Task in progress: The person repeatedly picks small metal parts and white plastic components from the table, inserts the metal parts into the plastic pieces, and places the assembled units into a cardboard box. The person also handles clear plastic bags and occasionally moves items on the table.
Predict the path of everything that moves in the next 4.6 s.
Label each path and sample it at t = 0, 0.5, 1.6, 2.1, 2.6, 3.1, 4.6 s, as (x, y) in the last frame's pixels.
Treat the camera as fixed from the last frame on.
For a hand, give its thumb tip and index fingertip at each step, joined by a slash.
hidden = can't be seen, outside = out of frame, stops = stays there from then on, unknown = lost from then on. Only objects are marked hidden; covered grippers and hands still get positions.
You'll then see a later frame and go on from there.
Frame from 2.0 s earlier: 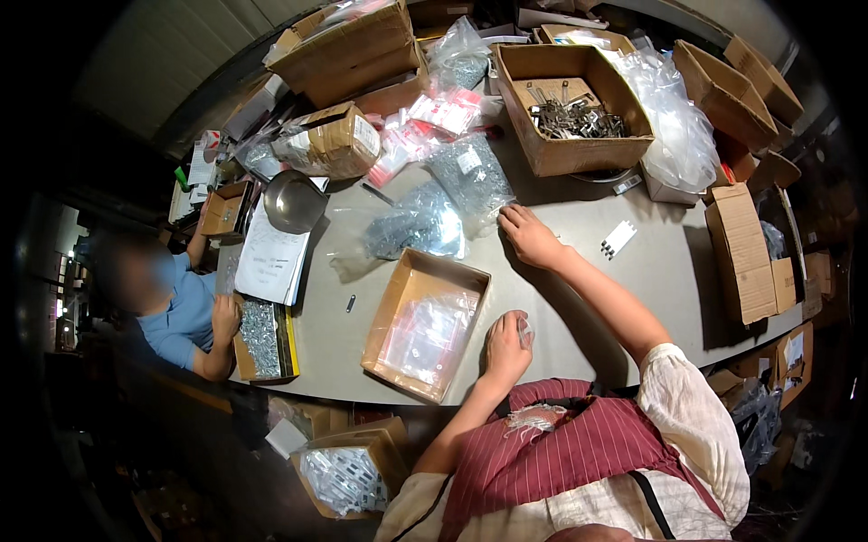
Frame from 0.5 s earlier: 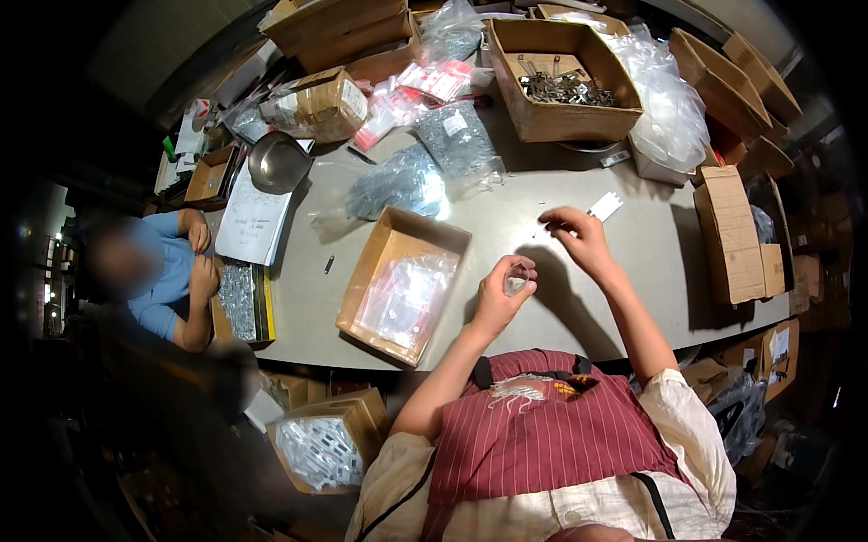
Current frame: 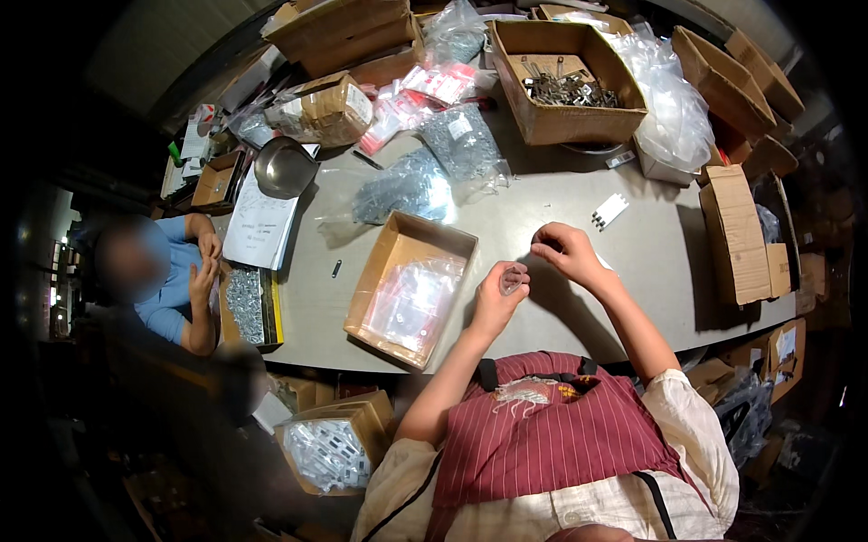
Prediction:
small clear zip bag: (511, 280) (522, 280) (533, 295) (533, 293) (547, 294) (594, 304) (590, 299)
pair of white plastic latches: hidden (605, 269) (602, 263) (611, 258) (587, 297) (676, 296) (615, 321)
pair of white plastic latches: (610, 210) (607, 213) (627, 214) stops
left hand: (527, 288)/(521, 268) (537, 289)/(532, 272) (547, 299)/(545, 284) (547, 295)/(546, 282) (566, 297)/(560, 284) (608, 320)/(608, 300) (572, 287)/(577, 270)
right hand: (536, 251)/(536, 246) (624, 221)/(614, 196) (600, 267)/(607, 264) (606, 258)/(614, 254) (572, 288)/(574, 285) (656, 275)/(655, 261) (608, 283)/(613, 277)

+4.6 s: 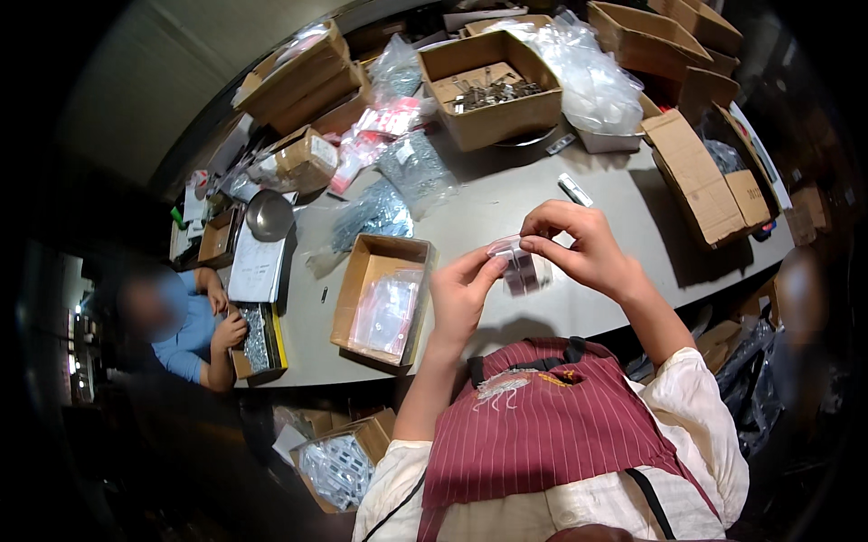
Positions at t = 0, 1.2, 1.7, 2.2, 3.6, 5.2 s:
small clear zip bag: hidden (402, 288) (390, 297) (498, 317) (496, 290) (524, 258)
left hand: (501, 259)/(505, 244) (338, 465)/(334, 462) (390, 335)/(360, 318) (486, 313)/(483, 313) (503, 293)/(497, 273) (535, 269)/(530, 253)
right hand: (528, 245)/(533, 239) (406, 286)/(412, 266) (406, 284)/(409, 288) (510, 302)/(502, 295) (526, 308)/(502, 295) (531, 239)/(531, 237)

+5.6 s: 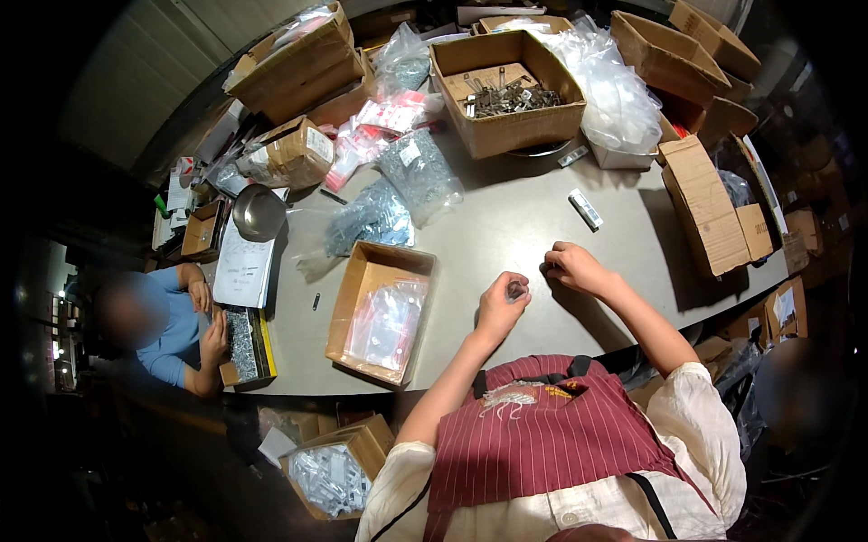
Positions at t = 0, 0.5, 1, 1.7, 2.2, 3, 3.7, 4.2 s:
small clear zip bag: (515, 289) (522, 291) (523, 290) (510, 290) (502, 292) (507, 288) (520, 309) (537, 333)
pair of white plastic latches: (586, 209) (586, 209) (586, 209) (534, 283) (531, 288) (536, 283) (549, 298) (559, 332)
left hand: (527, 297)/(524, 283) (533, 297)/(530, 285) (533, 299)/(528, 284) (524, 285)/(519, 278) (521, 287)/(517, 279) (527, 287)/(517, 275) (536, 323)/(534, 307) (549, 350)/(542, 336)
right hand: (558, 272)/(555, 265) (565, 280)/(560, 276) (538, 291)/(528, 282) (530, 295)/(534, 288) (533, 297)/(532, 299) (545, 281)/(537, 293) (550, 308)/(552, 310) (553, 345)/(560, 331)

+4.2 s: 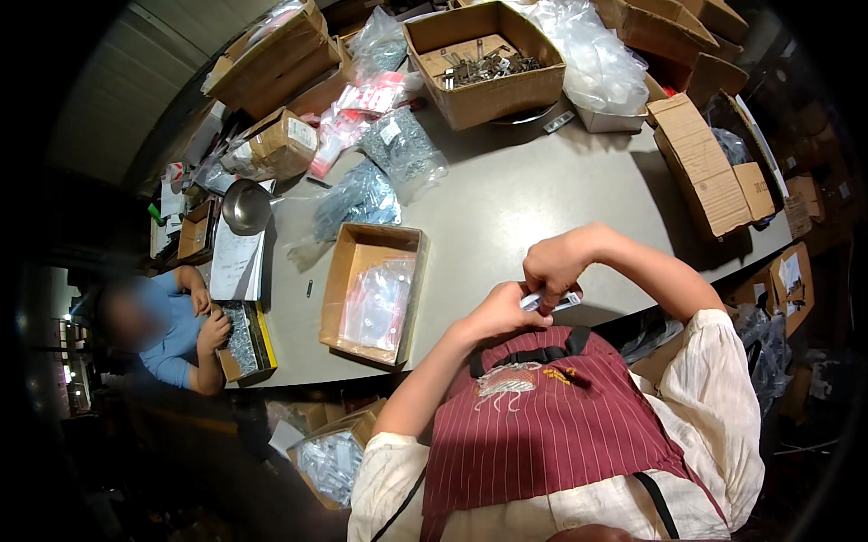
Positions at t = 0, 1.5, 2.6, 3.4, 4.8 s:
small clear zip bag: (533, 304) (518, 303) (507, 301) (508, 293) (395, 425)
pair of white plastic latches: (553, 301) (519, 308) (508, 301) (508, 297) (385, 435)
left hand: (546, 321)/(539, 307) (516, 309)/(523, 296) (498, 299)/(511, 286) (481, 288)/(482, 279) (374, 437)/(374, 437)
right hand: (549, 315)/(556, 300) (528, 278)/(519, 270) (528, 306)/(539, 286) (524, 283)/(521, 272) (418, 399)/(406, 393)

